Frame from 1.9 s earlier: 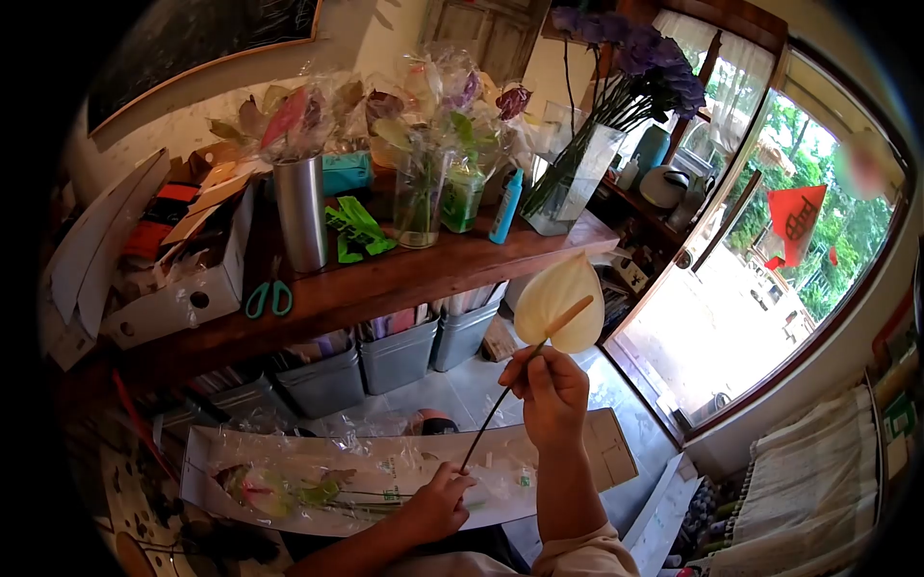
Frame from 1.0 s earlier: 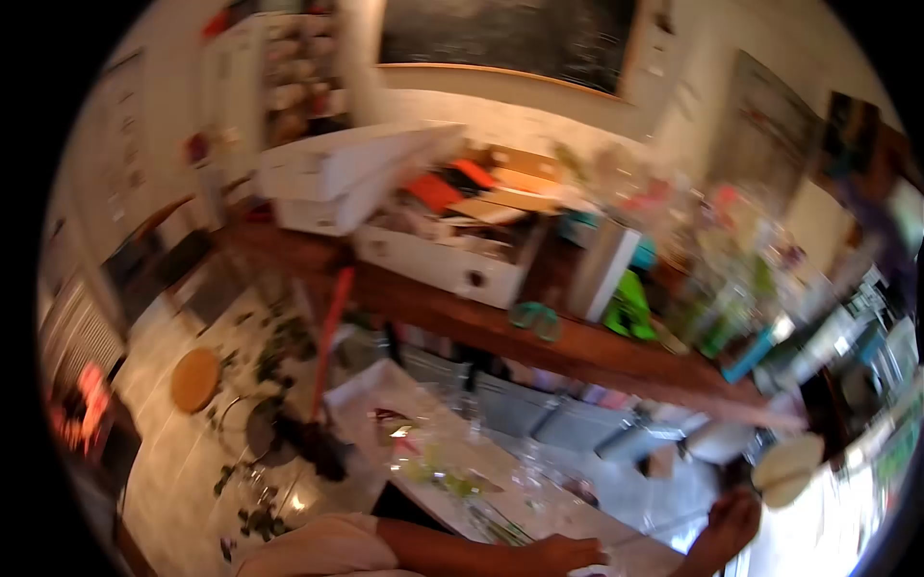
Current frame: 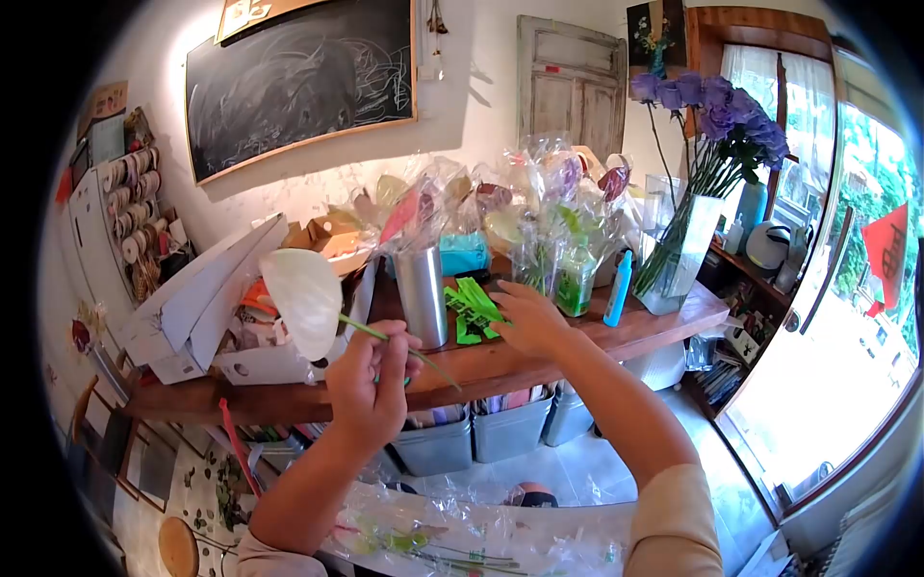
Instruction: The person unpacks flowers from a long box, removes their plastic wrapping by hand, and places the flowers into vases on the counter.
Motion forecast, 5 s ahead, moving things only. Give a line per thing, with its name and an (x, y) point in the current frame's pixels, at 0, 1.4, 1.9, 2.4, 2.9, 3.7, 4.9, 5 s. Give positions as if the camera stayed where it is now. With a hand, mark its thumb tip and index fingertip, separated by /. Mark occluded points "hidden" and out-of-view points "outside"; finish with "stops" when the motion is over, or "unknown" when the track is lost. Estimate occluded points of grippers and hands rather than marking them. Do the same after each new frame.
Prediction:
cream-white anthurium flower: (306, 303) (541, 190) hidden hidden hidden hidden hidden hidden
long white cardboard flower box: (484, 541) (484, 541) (484, 541) (463, 548) (472, 548) (472, 560) (475, 552) (475, 552)
small clear stem water tubes: hidden hidden hidden (528, 559) (534, 558) (554, 549) (554, 573) (555, 573)
left hand: (397, 341)/(403, 331) (527, 239)/(525, 244) (448, 478)/(459, 461) outside outside outside outside/(496, 576) outside/(500, 576)
right hand: (497, 321)/(496, 292) (524, 219)/(516, 225) (528, 512)/(527, 505) (515, 552)/(511, 544) (534, 557)/(529, 549) (579, 540)/(566, 529) outside/(553, 567) outside/(555, 566)

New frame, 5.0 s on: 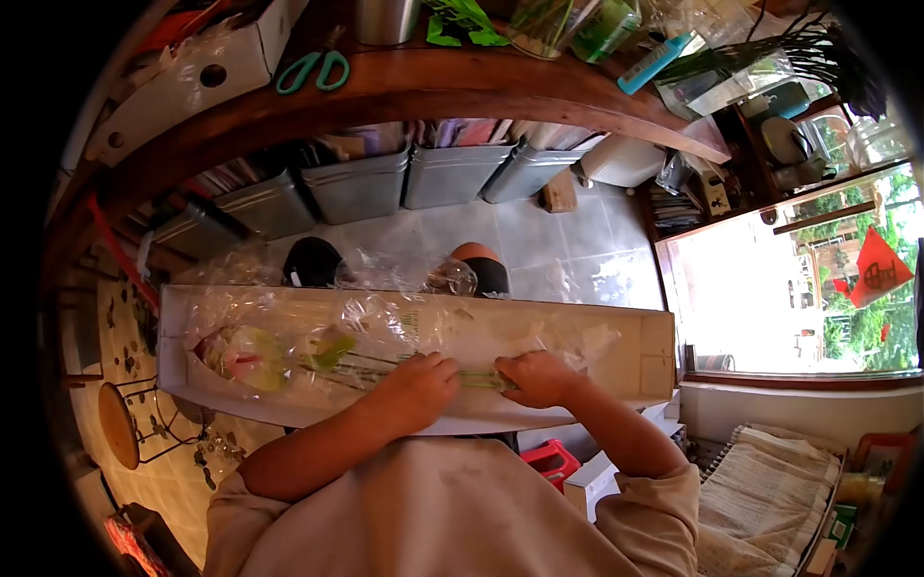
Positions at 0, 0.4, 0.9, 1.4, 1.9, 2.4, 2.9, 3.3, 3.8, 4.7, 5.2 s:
small clear stem water tubes: (505, 381) (502, 385) (571, 350) (588, 343) (611, 323) (656, 320) (690, 310) (691, 305) (607, 313) hidden hidden
left hand: (443, 395)/(448, 388) (456, 397)/(457, 390) (452, 397)/(448, 390) (447, 399)/(449, 392) (449, 392)/(471, 362) (494, 414)/(514, 375) (559, 389)/(554, 378) (551, 410)/(548, 399) (586, 376)/(575, 305) unknown
right hand: (508, 393)/(508, 373) (503, 397)/(503, 379) (547, 350)/(551, 368) (567, 341)/(582, 343) (589, 323)/(587, 327) (636, 310)/(627, 303) (692, 302)/(671, 302) (700, 302)/(681, 293) (647, 302)/(628, 298) (465, 369)/(472, 345) (417, 379)/(425, 371)

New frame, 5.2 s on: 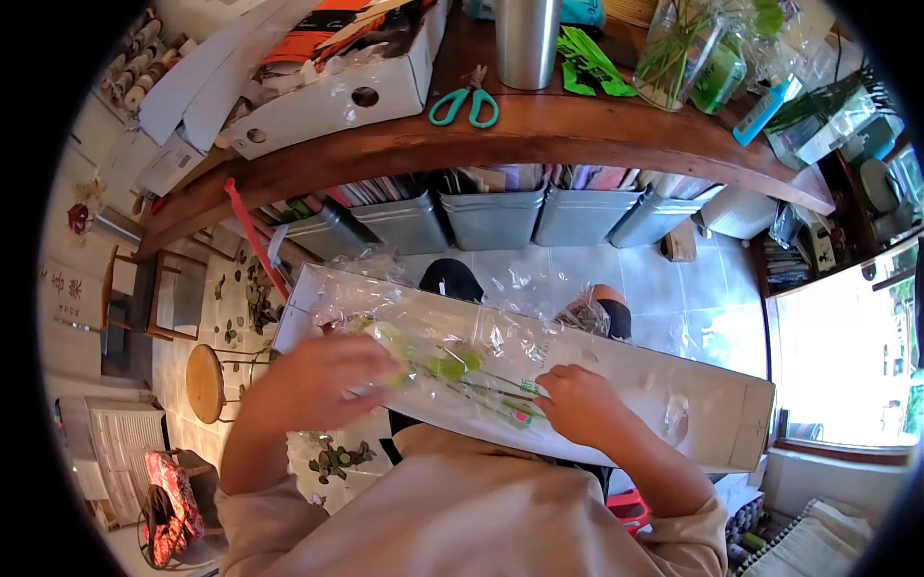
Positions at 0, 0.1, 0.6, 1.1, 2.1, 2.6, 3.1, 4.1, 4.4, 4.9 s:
green anthurium flower: (453, 362) (453, 362) (451, 366) (455, 351) (483, 326) (497, 311) (476, 345) (483, 365) (514, 388) (543, 359)
clear plastic flower sleeve: (465, 356) (465, 356) (464, 362) (467, 351) (476, 325) (494, 314) (451, 348) (447, 386) (486, 413) (530, 403)
left hand: (386, 399)/(395, 372) (417, 418)/(428, 391) (405, 361)/(410, 341) (425, 336)/(425, 310) (455, 329)/(455, 322) (451, 328)/(452, 327) (459, 333)/(465, 329) (468, 331)/(470, 330) (458, 325)/(463, 323) (525, 387)/(530, 350)
right hand: (541, 400)/(549, 395) (532, 398)/(539, 392) (501, 408)/(500, 371) (499, 373)/(501, 341) (539, 351)/(541, 349) (554, 333)/(555, 337) (535, 360)/(542, 328) (528, 370)/(544, 380) (603, 384)/(612, 388) (614, 356)/(619, 356)

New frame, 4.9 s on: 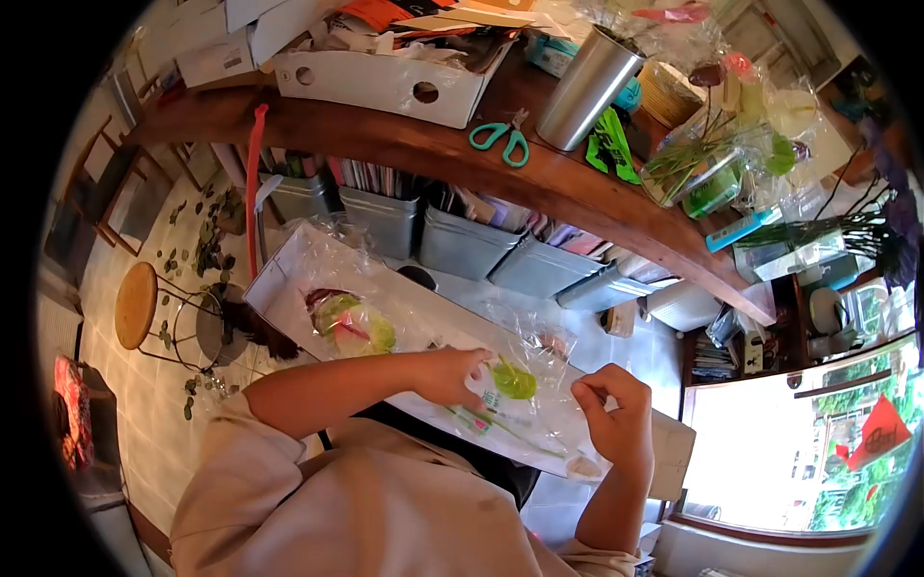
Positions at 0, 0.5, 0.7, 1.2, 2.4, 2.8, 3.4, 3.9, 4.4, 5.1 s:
green anthurium flower: (513, 379) (554, 375) (565, 385) (586, 337) (609, 340) (604, 298) (583, 222) (550, 211) (603, 249) (571, 326)
clear plastic flower sleeve: (546, 400) (610, 414) (627, 412) (661, 352) (672, 333) (666, 340) (620, 338) (570, 340) (582, 332) (607, 303)
left hand: (479, 403)/(487, 372) (564, 426)/(567, 430) (574, 421)/(575, 425) (575, 385)/(564, 391) (554, 364)/(545, 360) (552, 333)/(547, 339) (587, 333)/(580, 314) (555, 309)/(546, 305) (559, 321)/(557, 304) (507, 334)/(511, 325)
right hand: (578, 389)/(582, 390) (665, 376)/(653, 373) (679, 373)/(670, 365) (685, 379)/(702, 330) (723, 373)/(763, 325) (706, 363)/(750, 327) (647, 365)/(679, 322) (595, 353)/(608, 355) (623, 345)/(626, 349) (635, 334)/(640, 339)

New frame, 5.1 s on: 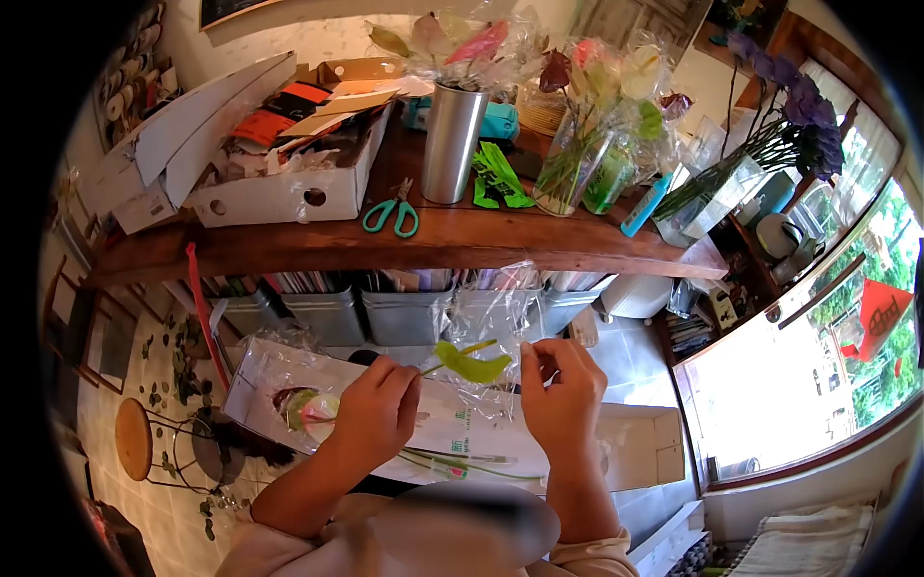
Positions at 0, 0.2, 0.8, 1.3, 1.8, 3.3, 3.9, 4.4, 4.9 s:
green anthurium flower: (471, 362) (467, 350) (492, 324) (491, 320) (496, 320) (528, 306) (483, 335) (463, 318) (438, 213)
clear plastic flower sleeve: (492, 332) (486, 323) (506, 316) (503, 308) (497, 304) (513, 289) (475, 322) (449, 307) (449, 217)
left hand: (418, 385)/(417, 377) (424, 380)/(423, 373) (454, 361)/(459, 360) (447, 359)/(451, 350) (450, 352)/(457, 337) (456, 378)/(470, 356) (491, 387)/(497, 358) (499, 359)/(496, 338) (516, 278)/(504, 248)
right hand: (528, 349)/(536, 352) (497, 363)/(505, 359) (504, 359)/(514, 354) (518, 347)/(522, 340) (494, 360)/(500, 356) (495, 348)/(493, 335) (482, 364)/(501, 314) (507, 362)/(495, 333) (568, 277)/(567, 261)

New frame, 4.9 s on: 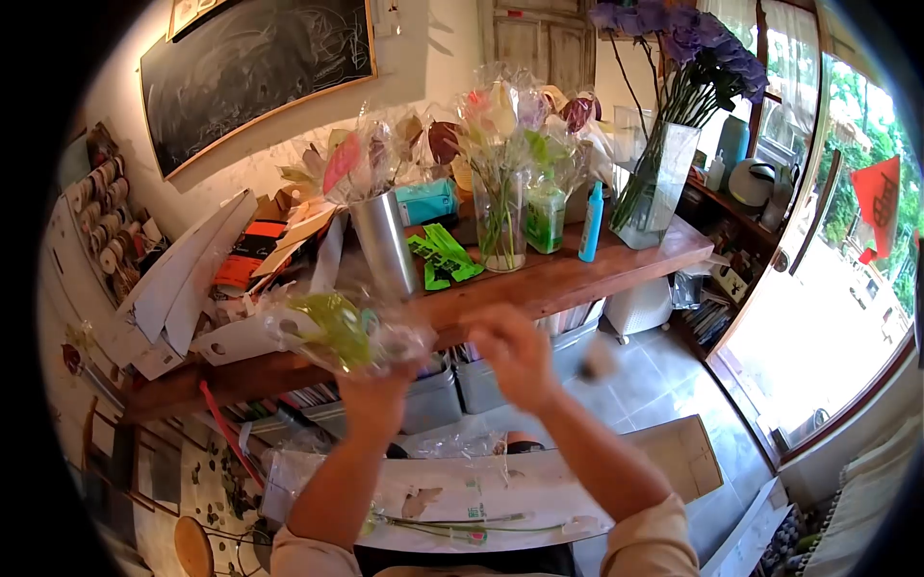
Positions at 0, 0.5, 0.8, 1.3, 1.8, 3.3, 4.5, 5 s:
green anthurium flower: (336, 329) (374, 107) (444, 67) (417, 102) (452, 136) hidden hidden hidden
clear plastic flower sleeve: (346, 329) (383, 104) (454, 68) (419, 104) (452, 134) hidden hidden hidden
left hand: (421, 360)/(403, 338) (425, 127)/(417, 132) (472, 106)/(465, 109) (453, 132)/(458, 130) (472, 166)/(479, 164) (429, 330)/(434, 317) (406, 553)/(405, 544) (411, 548)/(408, 537)
right hand: (467, 344)/(467, 329) (457, 160)/(453, 163) (488, 134)/(482, 148) (496, 133)/(490, 148) (500, 140)/(486, 154) (490, 493)/(486, 482) (380, 496)/(388, 488) (386, 496)/(399, 488)

